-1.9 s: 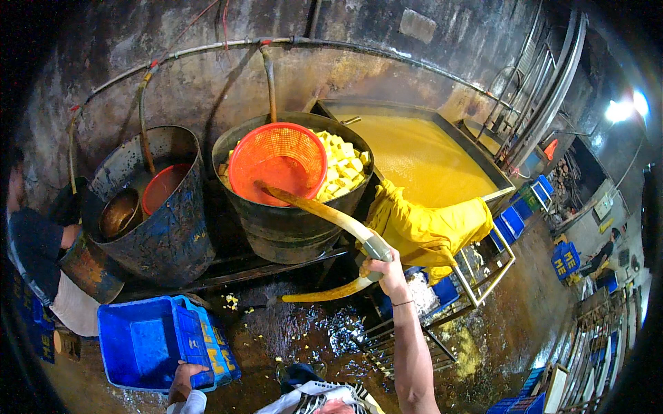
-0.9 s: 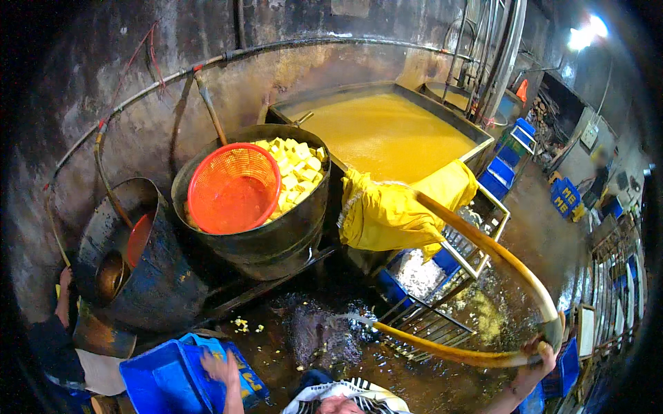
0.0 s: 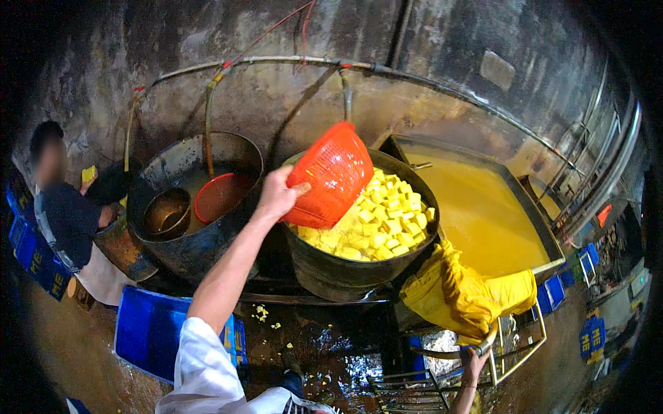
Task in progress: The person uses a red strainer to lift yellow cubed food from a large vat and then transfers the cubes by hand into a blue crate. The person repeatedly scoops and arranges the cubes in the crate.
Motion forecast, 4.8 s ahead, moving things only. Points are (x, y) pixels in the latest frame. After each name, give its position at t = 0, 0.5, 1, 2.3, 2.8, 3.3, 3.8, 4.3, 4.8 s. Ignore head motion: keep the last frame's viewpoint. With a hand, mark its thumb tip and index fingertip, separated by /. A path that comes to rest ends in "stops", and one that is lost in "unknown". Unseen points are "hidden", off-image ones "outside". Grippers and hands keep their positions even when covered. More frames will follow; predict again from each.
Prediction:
red plastic strainer basket: (328, 177) (199, 180) (223, 196) stops
bent yellowish siphon hose: (477, 348) (417, 318) stops
stack of yellow tofu cubes: hidden hidden hidden (335, 210) (332, 214) (314, 207) (329, 206) (312, 199) (284, 189)
left hand: (307, 186)/(303, 173) (207, 184)/(204, 171) (333, 249)/(338, 235) (334, 201)/(337, 205) (326, 203)/(330, 207) (306, 197)/(310, 197) (319, 196)/(327, 193) (293, 202)/(304, 189) (265, 188)/(274, 179)
right hand: (470, 349)/(488, 343) (439, 299)/(446, 293) (380, 251)/(376, 242) (358, 197)/(357, 195) (361, 211)/(359, 196) (334, 211)/(337, 206) (339, 195)/(341, 193) (320, 187)/(322, 184) (314, 198)/(315, 191)

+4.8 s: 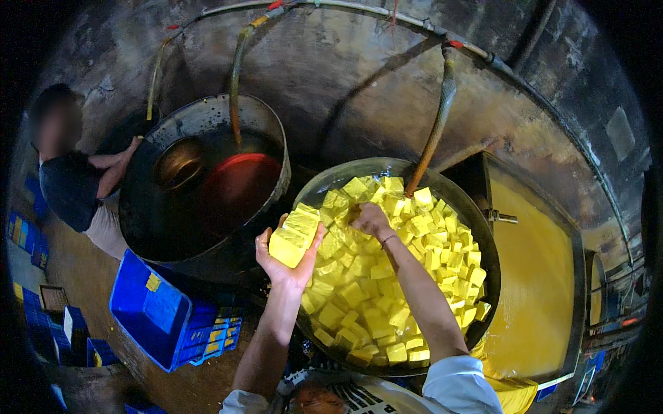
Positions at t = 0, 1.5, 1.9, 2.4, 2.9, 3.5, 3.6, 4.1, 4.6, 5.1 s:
stack of yellow tofu cubes: (294, 236) (180, 317) (221, 320) hidden hidden hidden hidden hidden hidden hidden
stack of yellow tofu cubes: hidden hidden hidden hidden hidden (351, 297) (354, 281) (351, 253) (348, 226) (366, 237)
left hand: (265, 229)/(284, 215) (172, 317)/(186, 311) (209, 321)/(224, 327) (180, 314)/(180, 310) (339, 295)/(342, 285) (349, 304)/(350, 285) (355, 290)/(356, 272) (349, 254)/(358, 240) (350, 217)/(352, 210) (355, 221)/(370, 217)
right hand: (353, 221)/(359, 210) (166, 319)/(173, 320) (206, 324)/(216, 315) (181, 331)/(182, 317) (367, 320)/(371, 306) (377, 299)/(380, 288) (381, 272)/(385, 260) (378, 229)/(380, 220) (382, 242)/(382, 230) (375, 231)/(380, 223)

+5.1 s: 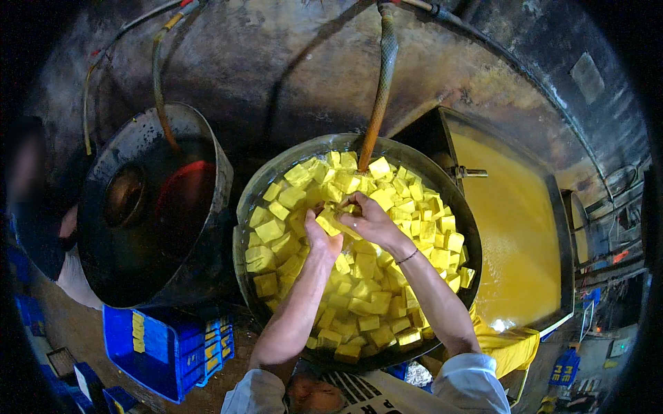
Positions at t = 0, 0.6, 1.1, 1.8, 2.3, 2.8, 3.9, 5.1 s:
stack of yellow tofu cubes: (328, 223) (281, 211) (238, 228) (168, 280) (120, 376) (164, 377) (199, 331) (197, 340)
left hand: (313, 208)/(328, 201) (259, 204)/(272, 191) (213, 226)/(227, 200) (146, 288)/(147, 257) (112, 392)/(100, 366) (155, 387)/(151, 369) (179, 346)/(178, 322) (187, 336)/(188, 314)
right hand: (335, 218)/(339, 207) (341, 271)/(341, 255) (359, 237)/(362, 229) (344, 225)/(341, 219) (187, 339)/(171, 323) (307, 244)/(299, 229) (328, 238)/(320, 229) (196, 348)/(189, 335)

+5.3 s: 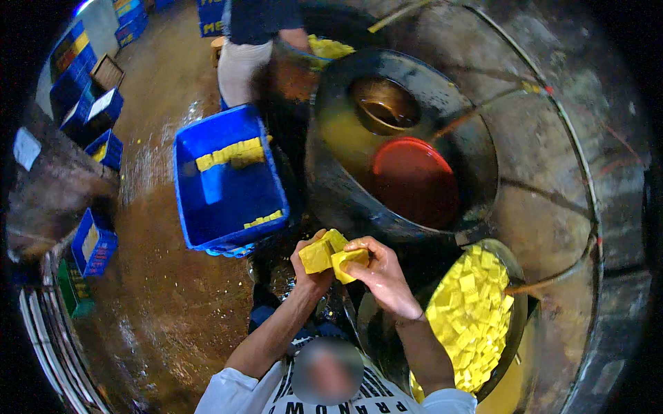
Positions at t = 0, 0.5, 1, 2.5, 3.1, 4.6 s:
stack of yellow tofu cubes: (326, 255) (243, 212) (224, 226) hidden hidden hidden
left hand: (307, 241)/(324, 231) (232, 199)/(247, 200) (207, 228)/(214, 236) (429, 314)/(441, 312) (403, 305)/(419, 304) (474, 283)/(480, 289)
right hand: (342, 264)/(347, 250) (227, 206)/(232, 197) (217, 224)/(229, 227) (423, 337)/(432, 330) (428, 339)/(436, 322) (489, 307)/(493, 303)

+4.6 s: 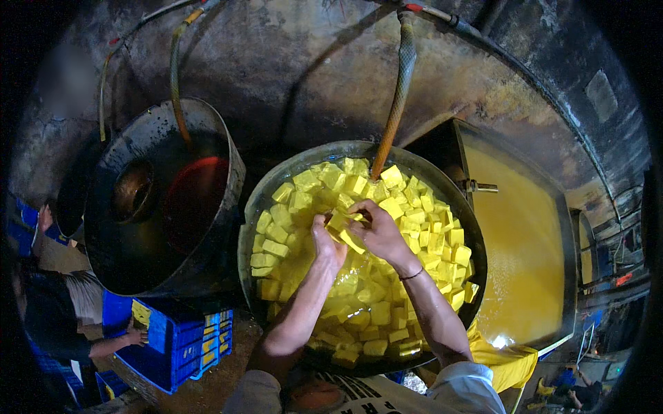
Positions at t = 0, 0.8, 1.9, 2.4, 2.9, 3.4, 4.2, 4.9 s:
stack of yellow tofu cubes: (343, 230) (242, 223) (150, 339) (160, 346) (188, 327) (182, 329) stops
left hand: (322, 214)/(337, 208) (216, 222)/(228, 199) (146, 336)/(148, 319) (151, 341)/(157, 330) (178, 339)/(191, 337) (175, 335)/(176, 336) (316, 294)/(330, 276) (325, 265)/(328, 262)
right hand: (347, 224)/(351, 214) (343, 242)/(335, 236) (148, 349)/(147, 339) (151, 355)/(150, 335) (184, 341)/(188, 325) (158, 355)/(159, 346) (335, 310)/(341, 289) (337, 223)/(343, 216)

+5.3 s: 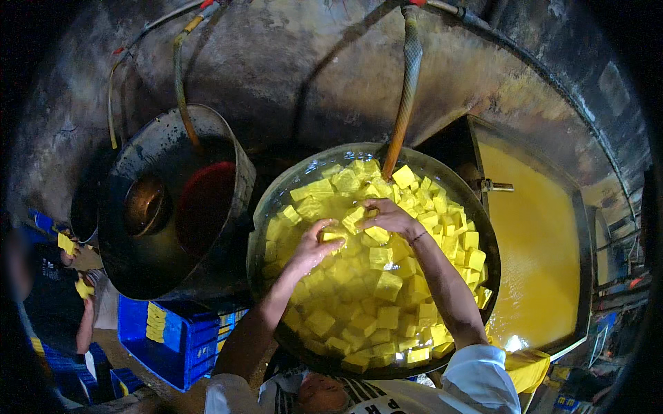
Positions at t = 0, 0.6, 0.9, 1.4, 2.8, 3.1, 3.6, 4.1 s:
stack of yellow tofu cubes: (334, 237) (343, 237) (318, 227) (239, 242) (180, 353) (181, 349) (208, 354) (208, 352)
left hand: (343, 241)/(338, 228) (325, 221)/(337, 214) (295, 218)/(309, 208) (209, 240)/(219, 224) (167, 350)/(168, 337) (162, 351)/(170, 341) (182, 366)/(189, 362) (205, 348)/(202, 344)
right hand: (361, 226)/(363, 210) (337, 226)/(345, 213) (330, 190)/(329, 195) (318, 221)/(315, 204) (162, 363)/(151, 345) (165, 356)/(171, 352) (201, 365)/(205, 351) (170, 351)/(170, 341)

